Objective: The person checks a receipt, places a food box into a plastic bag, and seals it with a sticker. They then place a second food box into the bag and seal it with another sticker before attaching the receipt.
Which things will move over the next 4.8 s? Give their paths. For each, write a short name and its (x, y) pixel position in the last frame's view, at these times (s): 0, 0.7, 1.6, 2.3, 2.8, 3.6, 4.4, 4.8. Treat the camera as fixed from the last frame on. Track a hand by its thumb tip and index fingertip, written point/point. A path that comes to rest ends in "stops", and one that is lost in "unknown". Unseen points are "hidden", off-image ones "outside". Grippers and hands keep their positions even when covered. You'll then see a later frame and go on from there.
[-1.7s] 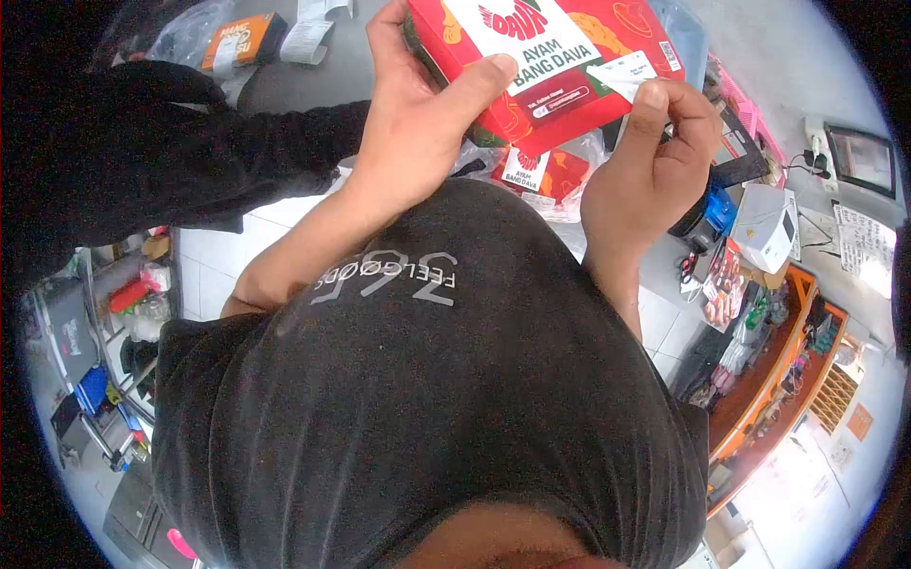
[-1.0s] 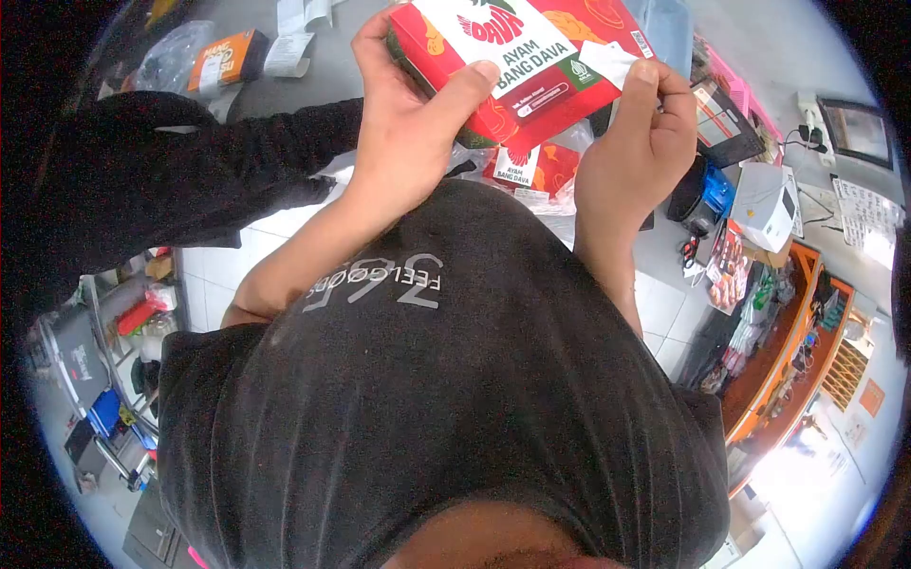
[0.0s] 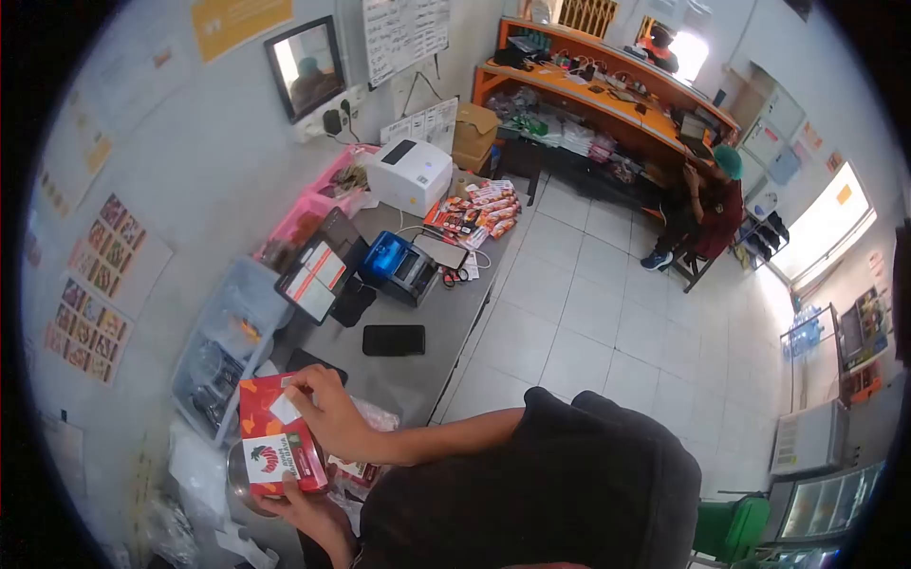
red Ayam Bang Dava food box: (279, 435) (296, 436) (308, 445) (316, 448) (339, 475) (330, 437) (325, 429) (332, 436)
small white sticker label: (286, 408) (308, 401) (324, 398) (373, 336) (400, 363) (403, 358) (422, 345) (466, 361)
left hand: (281, 477)/(259, 476) (299, 481)/(269, 477) (311, 484)/(275, 481) (299, 488)/(282, 481) (331, 494)/(320, 496) (359, 451)/(336, 440) (346, 447)/(332, 427) (350, 448)/(334, 428)
right hand: (290, 392)/(294, 386) (315, 383)/(316, 379) (329, 377)/(326, 379) (383, 325)/(384, 328) (405, 362)/(406, 359) (407, 364)/(403, 356) (427, 352)/(419, 347) (467, 366)/(458, 359)

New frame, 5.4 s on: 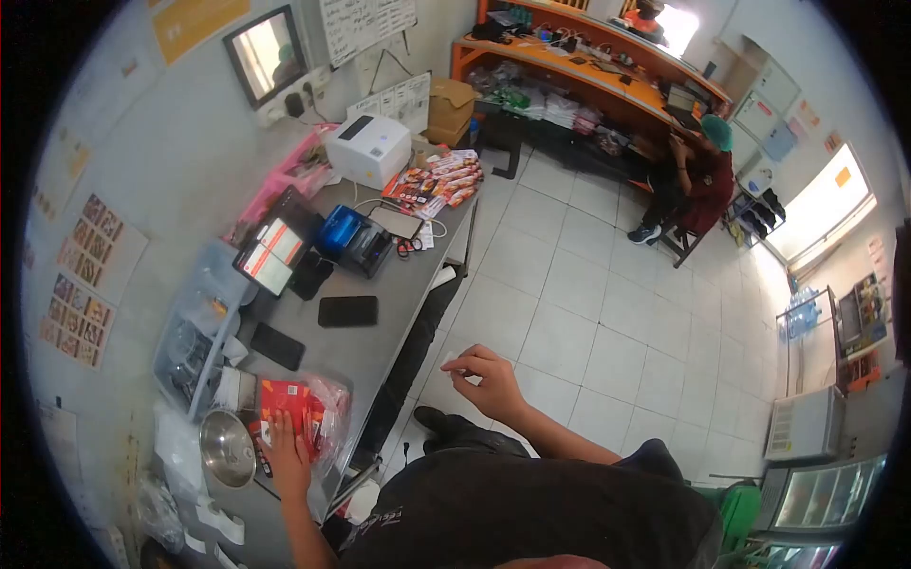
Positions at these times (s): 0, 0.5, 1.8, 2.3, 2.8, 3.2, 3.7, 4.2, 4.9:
red Ayam Bang Dava food box: (288, 415) (286, 413) (276, 391) (277, 394) (279, 401) (273, 402) (280, 407) (271, 424) (267, 421)
small white sticker label: (454, 364) (468, 381) (438, 333) (434, 336) (433, 337) (430, 322) (426, 310) (306, 398) (308, 408)
left hand: (299, 438)/(285, 412) (312, 422)/(289, 412) (300, 391)/(288, 386) (304, 394)/(290, 388) (307, 409)/(289, 383) (300, 394)/(284, 375) (299, 386)/(279, 371) (290, 404)/(291, 395) (290, 406)/(301, 410)
right hand: (456, 374)/(447, 365) (473, 386)/(464, 379) (444, 337)/(440, 335) (439, 338)/(435, 336) (438, 339)/(437, 338) (432, 324)/(427, 317) (427, 314)/(428, 310) (301, 399)/(307, 399) (310, 411)/(308, 402)

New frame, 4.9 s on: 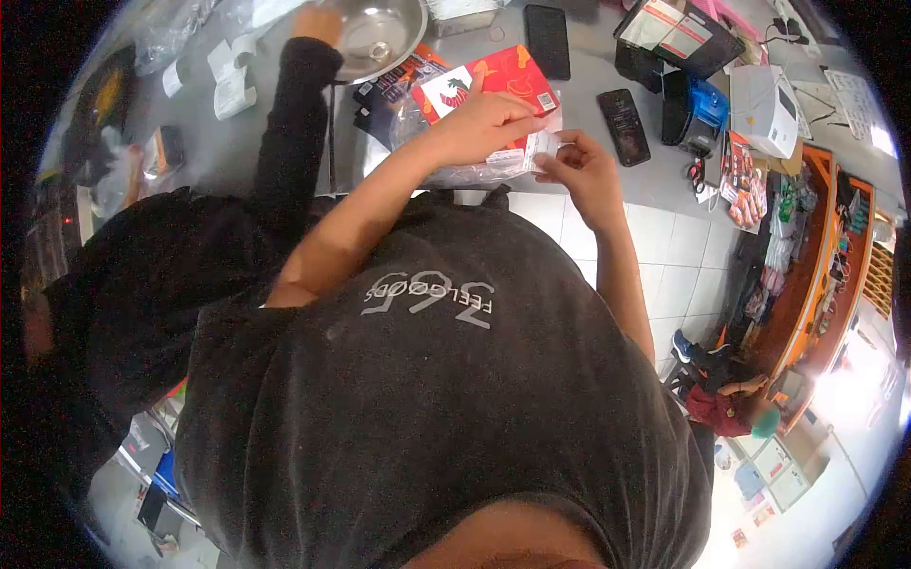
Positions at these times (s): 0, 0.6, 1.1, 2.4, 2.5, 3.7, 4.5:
small white sticker label: (542, 149) (544, 148) (508, 135) (508, 126) (508, 128) (510, 124) (520, 104)
left hand: (539, 127)/(526, 134) (494, 150)/(508, 115) (488, 145)/(501, 107) (484, 150)/(505, 135) (492, 149)/(501, 135) (411, 179)/(395, 158) (410, 151)/(413, 137)
right hand: (542, 156)/(545, 143) (553, 151)/(551, 142) (526, 139)/(515, 133) (540, 131)/(529, 117) (538, 131)/(530, 117) (631, 153)/(639, 144) (508, 120)/(482, 37)

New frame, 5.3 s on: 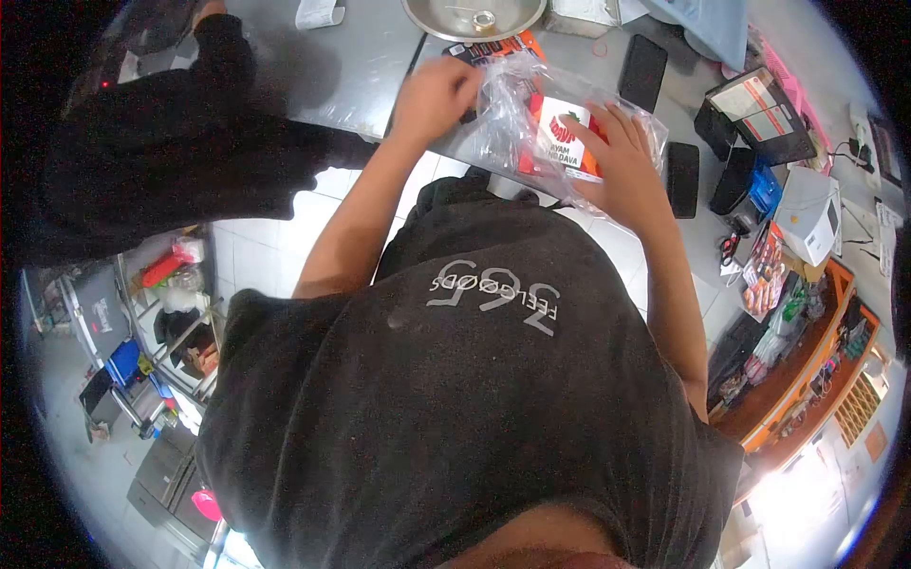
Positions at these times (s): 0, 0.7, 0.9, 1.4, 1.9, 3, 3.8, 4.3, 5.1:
small white sticker label: (596, 156) (584, 183) stops
clear plastic bag: (548, 135) (570, 133) (572, 134) (694, 193) (698, 199) (595, 163) (588, 144) (569, 145) (581, 153)
orange promo flyer: hidden hidden hidden hidden (775, 262) (603, 121) (631, 312) (587, 128) hidden
left hand: (474, 88)/(470, 70) (474, 107)/(470, 100) (466, 80)/(458, 74) (551, 76)/(564, 60) (597, 116)/(605, 101) (527, 79)/(511, 38) (532, 63)/(532, 37) (529, 111)/(535, 56) (552, 134)/(582, 94)
right hand: (574, 169)/(568, 122) (637, 183)/(638, 165) (648, 185)/(649, 170) (728, 234)/(739, 234) (740, 246)/(759, 251) (648, 125)/(637, 104) (678, 367)/(638, 304) (625, 154)/(610, 129) (572, 116)/(566, 104)

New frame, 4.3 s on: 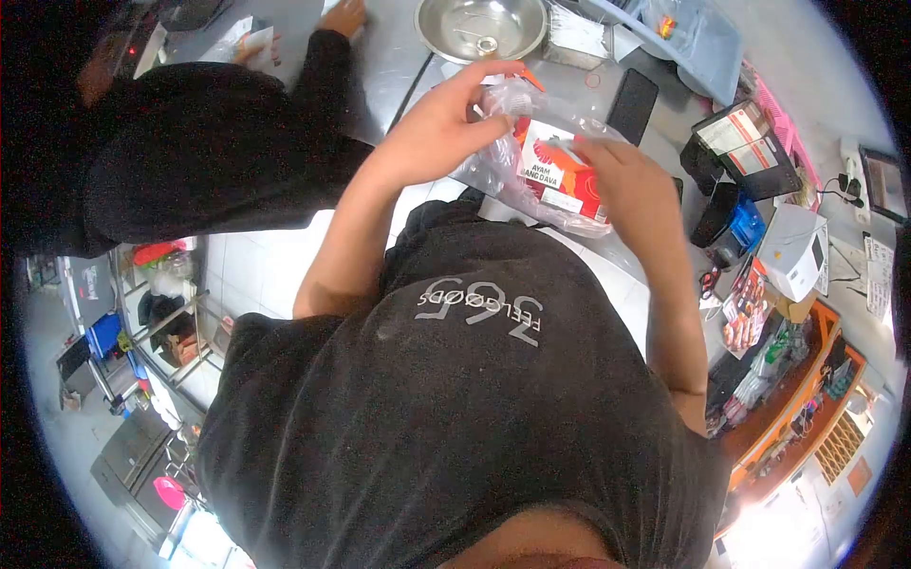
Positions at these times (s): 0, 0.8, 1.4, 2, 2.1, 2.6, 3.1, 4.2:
clear plastic bag: (544, 159) (550, 164) (549, 160) (551, 151) (550, 154) (562, 152) (552, 148) (589, 166)
orange promo flyer: (564, 147) hidden hidden (546, 135) (543, 130) hidden hidden hidden
long white receipt: hidden hidden (489, 85) hidden hidden hidden (434, 91) (450, 89)
left hand: (509, 126)/(520, 78) (524, 144)/(555, 110) (515, 187)/(557, 165) (501, 111)/(531, 85) (495, 112)/(527, 87) (511, 106)/(545, 84) (438, 87)/(415, 70) (447, 79)/(433, 80)
right hand: (598, 172)/(585, 149) (555, 139)/(552, 129) (578, 150)/(557, 135) (541, 147)/(539, 135) (535, 152)/(537, 133) (546, 143)/(563, 127) (629, 175)/(653, 160) (711, 197)/(737, 179)

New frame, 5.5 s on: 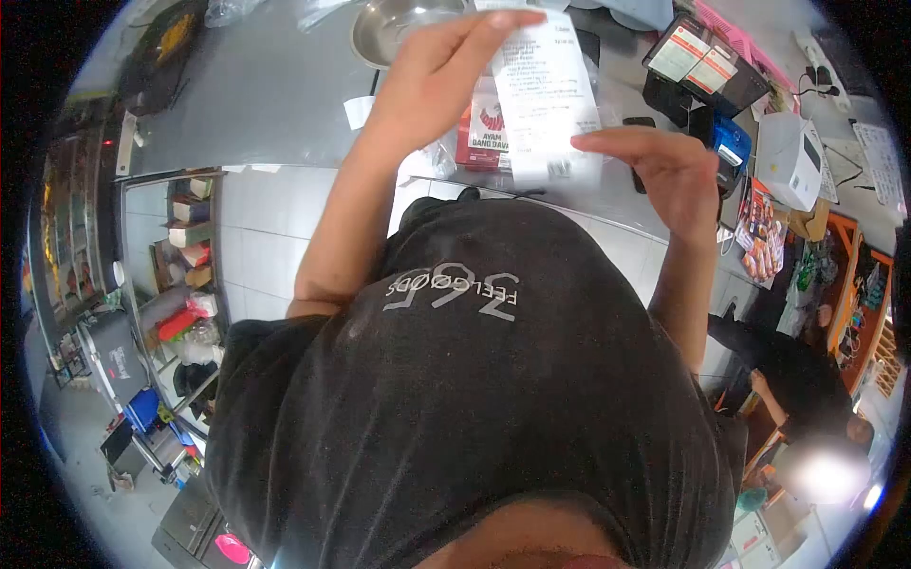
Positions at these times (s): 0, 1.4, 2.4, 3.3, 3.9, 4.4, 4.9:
clear plastic bag: (477, 142) (510, 130) (496, 133) (500, 155) (494, 114) (478, 105) (485, 100)
long white receipt: (545, 100) (558, 11) (493, 108) (562, 156) (536, 127) (516, 110) (527, 116)
left hand: (515, 38)/(530, 19) (485, 54)/(460, 16) (457, 121)/(448, 132) (496, 114)/(482, 113) (480, 65)/(501, 39) (480, 63)/(508, 43) (474, 81)/(509, 39)
right hand: (654, 147)/(601, 145) (567, 36)/outside (511, 171)/(500, 135) (577, 182)/(563, 159) (550, 165)/(535, 107) (536, 123)/(515, 82) (530, 114)/(533, 74)

